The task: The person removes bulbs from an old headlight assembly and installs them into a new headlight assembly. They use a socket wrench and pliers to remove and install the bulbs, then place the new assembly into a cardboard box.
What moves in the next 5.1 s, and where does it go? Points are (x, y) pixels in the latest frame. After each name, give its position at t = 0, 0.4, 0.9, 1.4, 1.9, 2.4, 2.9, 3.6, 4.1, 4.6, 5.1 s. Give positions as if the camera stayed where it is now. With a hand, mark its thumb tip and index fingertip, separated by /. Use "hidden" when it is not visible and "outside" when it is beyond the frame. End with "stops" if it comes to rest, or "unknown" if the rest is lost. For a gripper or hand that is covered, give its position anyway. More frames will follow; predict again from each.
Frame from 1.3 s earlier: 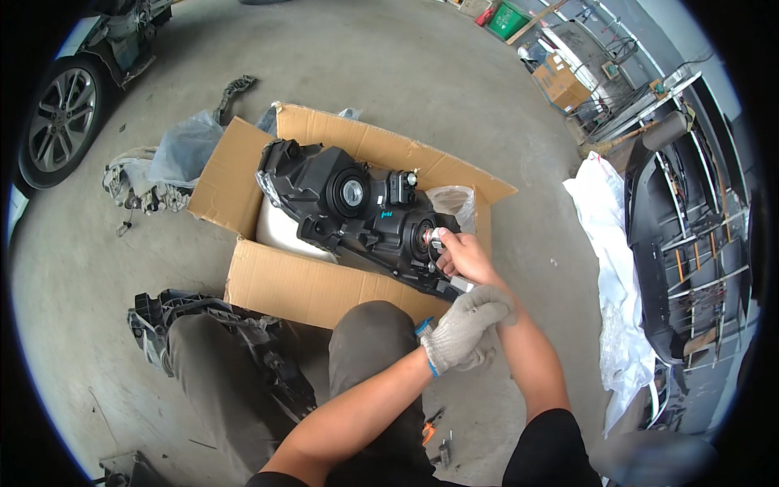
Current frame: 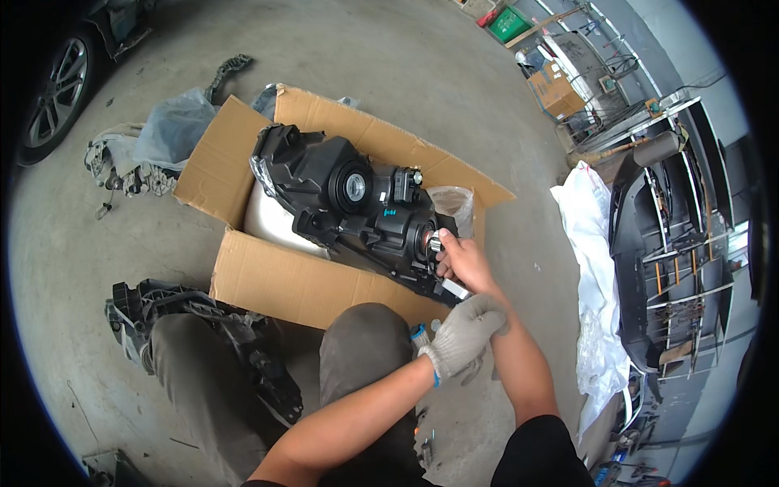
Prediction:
LED headlight bulb with finned heat sink: (436, 241) (434, 242) (431, 234) (430, 238) (432, 239) (434, 240) (432, 239) (437, 239) (439, 239) (448, 244) (476, 358)
small round bulb adapter collar with red seal: (428, 240) (426, 239) (423, 234) (423, 236) (424, 237) (424, 238) (425, 239) (428, 239) (431, 241) (439, 241) (471, 358)
loose grey work glove with blue cuff: (466, 366) (423, 340) (423, 338) (420, 335) (418, 334) (420, 343) (420, 344) (419, 341) (423, 341) (418, 339) (454, 421)
left hand: (501, 317)/(503, 322) (487, 322)/(486, 323) (483, 345)/(477, 343) (485, 338)/(479, 331) (483, 319)/(483, 314) (491, 341)/(484, 334) (490, 349)/(483, 344) (489, 341)/(483, 337) (496, 345)/(487, 339) (492, 350)/(487, 343) (468, 485)/(481, 469)
right hand: (443, 229)/(439, 258) (437, 227)/(439, 255) (432, 229)/(435, 252) (434, 224)/(434, 253) (429, 248)/(435, 228) (431, 248)/(433, 228) (429, 247)/(435, 227) (432, 242)/(440, 227) (431, 241)/(438, 230) (441, 252)/(446, 232) (458, 372)/(478, 330)

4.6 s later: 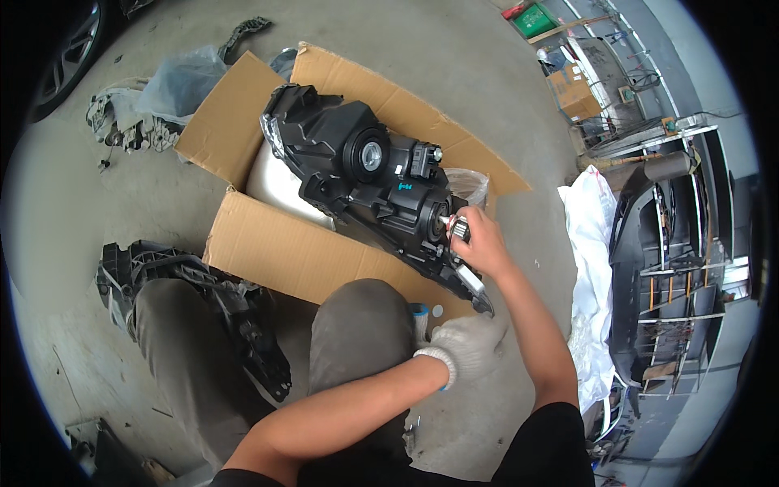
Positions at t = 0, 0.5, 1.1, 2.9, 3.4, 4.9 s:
LED headlight bulb with finned heat sink: (459, 228) (491, 352) (372, 435) (333, 469) (305, 438) (305, 438)
small round bulb adapter collar with red seal: (450, 224) (482, 351) (363, 442) (208, 400) (386, 399) (476, 286)
loose grey work glove with blue cuff: (420, 324) (456, 415) (282, 411) (292, 434) hidden (322, 339)
left hand: (495, 343)/(491, 335) (464, 484)/(478, 467) (371, 461)/(358, 422) (216, 422)/(212, 377) (398, 420)/(391, 383) (347, 188)/(345, 188)
right hand: (452, 235)/(459, 215) (466, 364)/(493, 321) (373, 442)/(371, 415) outside/(340, 453) (327, 467)/(330, 459) (472, 305)/(476, 272)

